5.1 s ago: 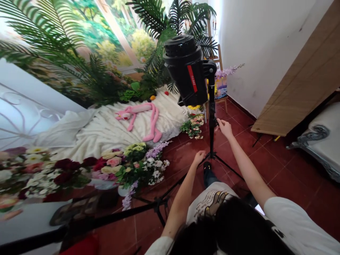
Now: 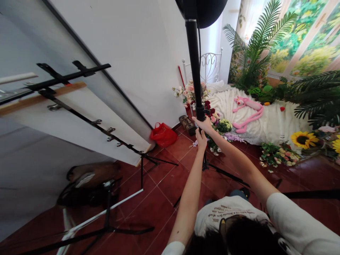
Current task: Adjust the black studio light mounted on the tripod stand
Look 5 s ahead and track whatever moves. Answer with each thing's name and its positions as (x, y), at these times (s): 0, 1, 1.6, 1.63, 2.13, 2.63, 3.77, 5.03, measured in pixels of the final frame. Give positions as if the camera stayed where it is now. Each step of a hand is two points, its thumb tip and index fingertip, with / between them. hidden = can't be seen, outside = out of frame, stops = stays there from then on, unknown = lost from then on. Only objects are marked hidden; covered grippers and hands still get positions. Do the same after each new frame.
black studio light with round reflector on tripod stand: (203, 11) (202, 23) (199, 24) (199, 24) (199, 29) (199, 28) (198, 26) (201, 25)

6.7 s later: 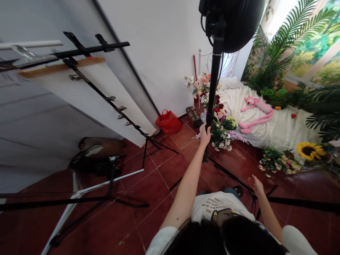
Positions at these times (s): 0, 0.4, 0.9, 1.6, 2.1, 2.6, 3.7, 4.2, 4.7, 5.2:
black studio light with round reflector on tripod stand: (232, 21) (219, 26) hidden hidden hidden hidden hidden hidden hidden hidden
left hand: (209, 126)/(207, 123) (215, 146)/(211, 142) (294, 172)/(292, 174) outside unknown
right hand: (250, 174)/(252, 176) (254, 179)/(256, 181) (300, 214)/(301, 219) outside outside (327, 234)/(332, 243) outside outside outside outside

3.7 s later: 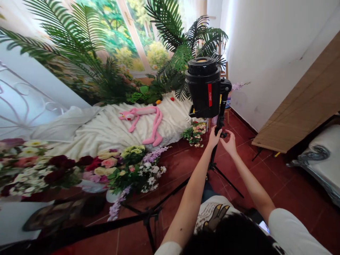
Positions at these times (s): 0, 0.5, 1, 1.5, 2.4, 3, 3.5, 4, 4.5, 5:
black studio light with red stripe on tripod stand: (205, 88) (204, 90) (201, 82) (201, 62) (200, 46) (198, 49) (199, 48) (197, 51) (200, 49) (204, 54)
left hand: (221, 129)/(219, 126) (219, 131)/(216, 126) (217, 131)/(214, 129) (220, 126)/(218, 124) (221, 121)/(221, 123) (221, 122)/(222, 124) (221, 122)/(222, 125) (221, 122)/(222, 126) (221, 122)/(222, 125) (226, 123)/(223, 126)
right hand: (220, 138)/(225, 132) (212, 125)/(216, 128) (210, 121)/(215, 126) (213, 113)/(215, 117) (222, 126)/(225, 121) (225, 133)/(227, 133) (225, 133)/(226, 135) (224, 137)/(224, 137) (225, 134)/(226, 137) (226, 132)/(227, 137)

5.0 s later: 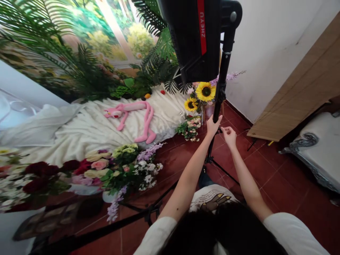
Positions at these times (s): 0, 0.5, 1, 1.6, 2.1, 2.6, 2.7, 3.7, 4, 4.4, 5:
black studio light with red stripe on tripod stand: (193, 35) (193, 31) (197, 56) (201, 67) (199, 63) (198, 58) (198, 56) (192, 59) (192, 59) hidden hidden
left hand: (222, 116)/(219, 119) (221, 117)/(219, 120) (222, 116)/(219, 119) (220, 114)/(219, 116) (221, 114)/(220, 116) (222, 115)/(219, 118) (222, 115)/(219, 119) (159, 205)/(160, 209) outside (27, 243)/(16, 250) (33, 244)/(15, 252)
right hand: (222, 126)/(223, 131) (221, 132)/(220, 128) (221, 132)/(219, 128) (225, 142)/(218, 133) (220, 132)/(217, 133) (222, 132)/(218, 128) (222, 131)/(218, 129) (217, 138)/(215, 135) (195, 151)/(193, 150) (95, 215)/(86, 218) (62, 222)/(44, 230)

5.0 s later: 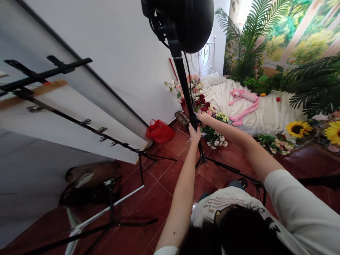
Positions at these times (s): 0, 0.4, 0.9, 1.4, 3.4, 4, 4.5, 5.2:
black studio light with round reflector on tripod stand: (180, 21) (179, 24) (179, 23) (182, 25) (183, 18) (186, 9) outside outside

